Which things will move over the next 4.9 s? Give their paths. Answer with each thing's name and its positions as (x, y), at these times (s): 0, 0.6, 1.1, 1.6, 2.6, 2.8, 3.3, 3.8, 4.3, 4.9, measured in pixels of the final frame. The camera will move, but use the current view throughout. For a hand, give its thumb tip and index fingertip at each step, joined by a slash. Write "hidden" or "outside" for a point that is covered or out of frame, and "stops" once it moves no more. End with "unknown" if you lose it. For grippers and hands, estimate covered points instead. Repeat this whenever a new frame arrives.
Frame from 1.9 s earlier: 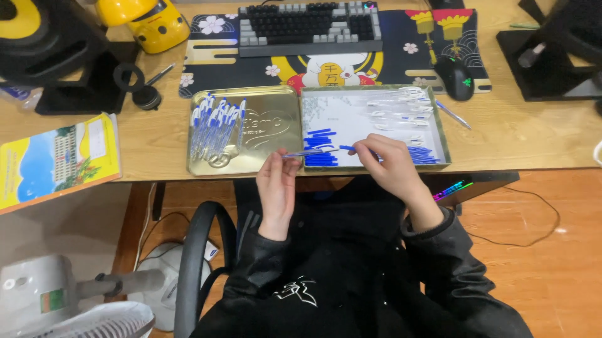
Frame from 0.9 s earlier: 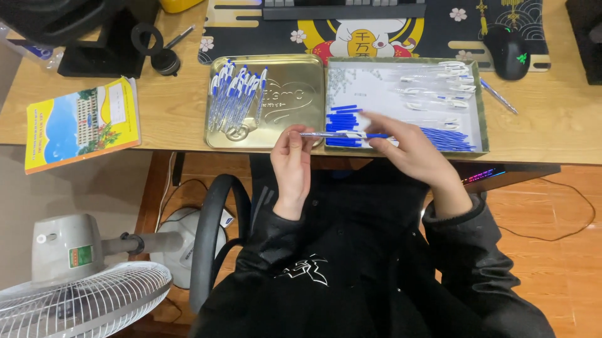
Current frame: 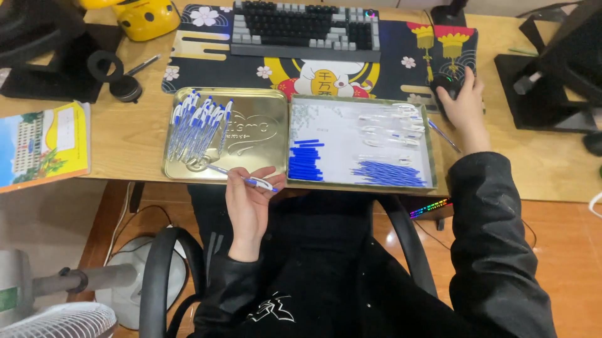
clear pen with blue and white clip: (243, 177) (226, 182) (224, 178) (229, 183) (241, 175) (229, 172) (232, 192) (228, 187) (230, 179) (240, 171)
left hand: (232, 172)/(250, 174) (239, 178)/(252, 170) (238, 177)/(249, 167) (250, 179)/(252, 166) (232, 182)/(256, 172) (231, 179)/(247, 173) (252, 184)/(250, 176) (249, 181)/(248, 175) stops
right hand: (440, 88)/(467, 69) (437, 91)/(447, 76) (435, 93)/(444, 80) (445, 91)/(456, 74) (447, 90)/(454, 79) (447, 90)/(458, 75) (443, 91)/(452, 76) (441, 92)/(448, 76) (441, 92)/(448, 76) (435, 94)/(441, 78)

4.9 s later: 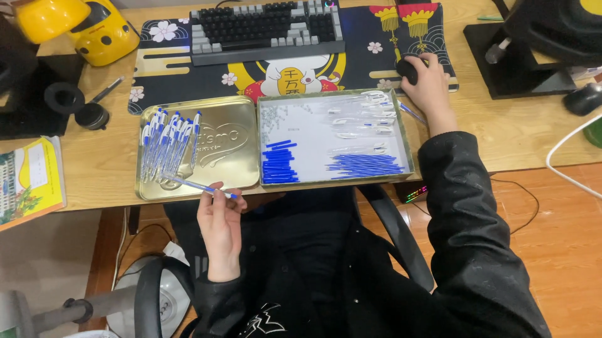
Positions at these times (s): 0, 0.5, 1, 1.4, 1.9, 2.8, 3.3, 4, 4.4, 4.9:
clear pen with blue and white clip: (202, 187) (205, 182) (316, 193) (335, 200) (207, 156) (198, 151) stops
clear pen with blue and white clip: hidden hidden hidden hidden hidden (276, 170) (257, 172) (258, 187) (255, 192) (260, 195)
left hand: (218, 192)/(222, 185) (223, 192)/(224, 192) (238, 201)/(259, 174) (276, 211)/(279, 195) (200, 172)/(196, 165) (277, 180)/(268, 153) (260, 176)/(261, 166) (269, 185)/(270, 172) (269, 191)/(268, 178) (271, 194)/(271, 178)
right hand: (402, 77)/(406, 60) (405, 67)/(417, 44) (295, 203)/(284, 203) (324, 200)/(313, 203) (333, 148)/(327, 144) (271, 176)/(266, 165) (299, 139)/(288, 131) (267, 187)/(261, 183) (274, 187)/(265, 184) (274, 193)/(266, 189)

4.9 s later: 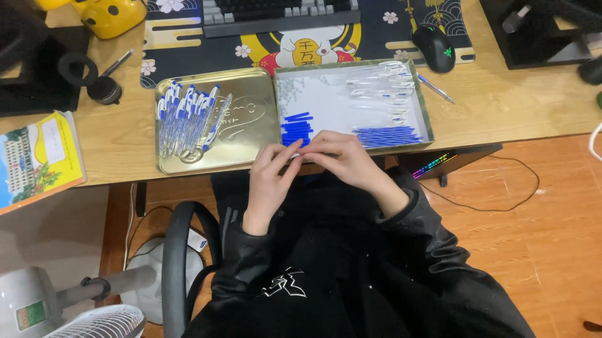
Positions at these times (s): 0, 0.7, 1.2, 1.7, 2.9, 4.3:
clear pen with blue and white clip: (290, 159) (287, 156) (291, 156) (284, 154) (273, 153) (289, 161)
thin blue ink refill: hidden hidden (354, 104) (345, 117) hidden hidden
left hand: (300, 157)/(301, 141) (297, 155)/(296, 137) (301, 157)/(301, 140) (295, 154)/(292, 137) (287, 151)/(282, 140) (301, 160)/(302, 146)
right hand: (305, 155)/(298, 151) (372, 137)/(371, 133) (355, 94)/(356, 86) (342, 104)/(331, 94) (311, 110)/(307, 107) (313, 143)/(309, 136)

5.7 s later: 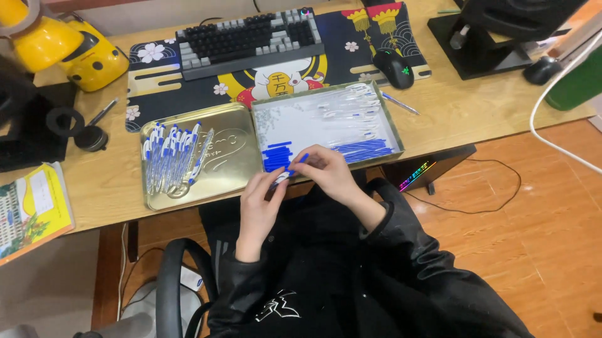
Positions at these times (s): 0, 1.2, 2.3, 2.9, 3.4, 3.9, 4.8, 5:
clear pen with blue and white clip: (277, 181) (267, 186) (270, 188) (287, 182) (297, 189) (283, 193) stops
left hand: (286, 182)/(284, 168) (279, 188)/(272, 173) (284, 183)/(278, 174) (297, 185)/(294, 168) (304, 192)/(305, 175) (295, 196)/(289, 182) (297, 200)/(286, 191) (298, 199)/(287, 185)
right hand: (293, 166)/(294, 159) (288, 167)/(292, 165) (288, 178)/(288, 175) (307, 166)/(304, 134) (320, 183)/(314, 132) (349, 169)/(333, 136) (350, 180)/(347, 134) (335, 194)/(334, 142)

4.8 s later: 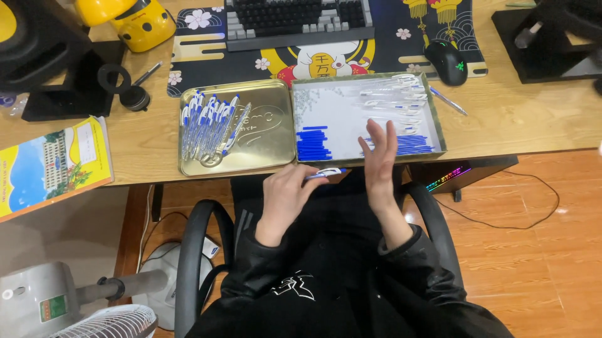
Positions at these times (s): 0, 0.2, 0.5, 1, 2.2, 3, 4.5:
clear pen with blue and white clip: (313, 175) (314, 175) (297, 157) (301, 174) (320, 171) (257, 123) (239, 121)
left hand: (326, 183)/(317, 172) (327, 182)/(319, 166) (302, 162)/(303, 156) (296, 165)/(281, 140) (326, 174)/(328, 165) (269, 130)/(264, 122) (260, 136)/(275, 136)
right hand: (387, 170)/(389, 122) (368, 182)/(374, 129) (398, 156)/(391, 126) (388, 155)/(380, 134) (389, 171)/(377, 130) (337, 165)/(326, 161) (327, 98)/(322, 89)

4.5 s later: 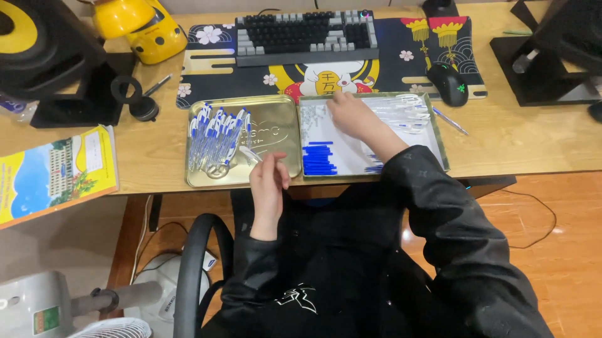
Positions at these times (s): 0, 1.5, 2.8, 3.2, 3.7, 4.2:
clear pen barrel with white clip: (257, 159) (289, 160) (320, 189) (325, 185) (331, 184) (317, 178)
left hand: (269, 154)/(284, 155) (284, 161)/(303, 157) (332, 195)/(330, 184) (334, 188)/(335, 181) (339, 186)/(340, 179) (324, 179)/(326, 173)
right hand: (333, 118)/(329, 109) (333, 111)/(328, 107) (339, 185)/(343, 180) (341, 183)/(344, 176) (348, 185)/(347, 179) (385, 151)/(385, 151)

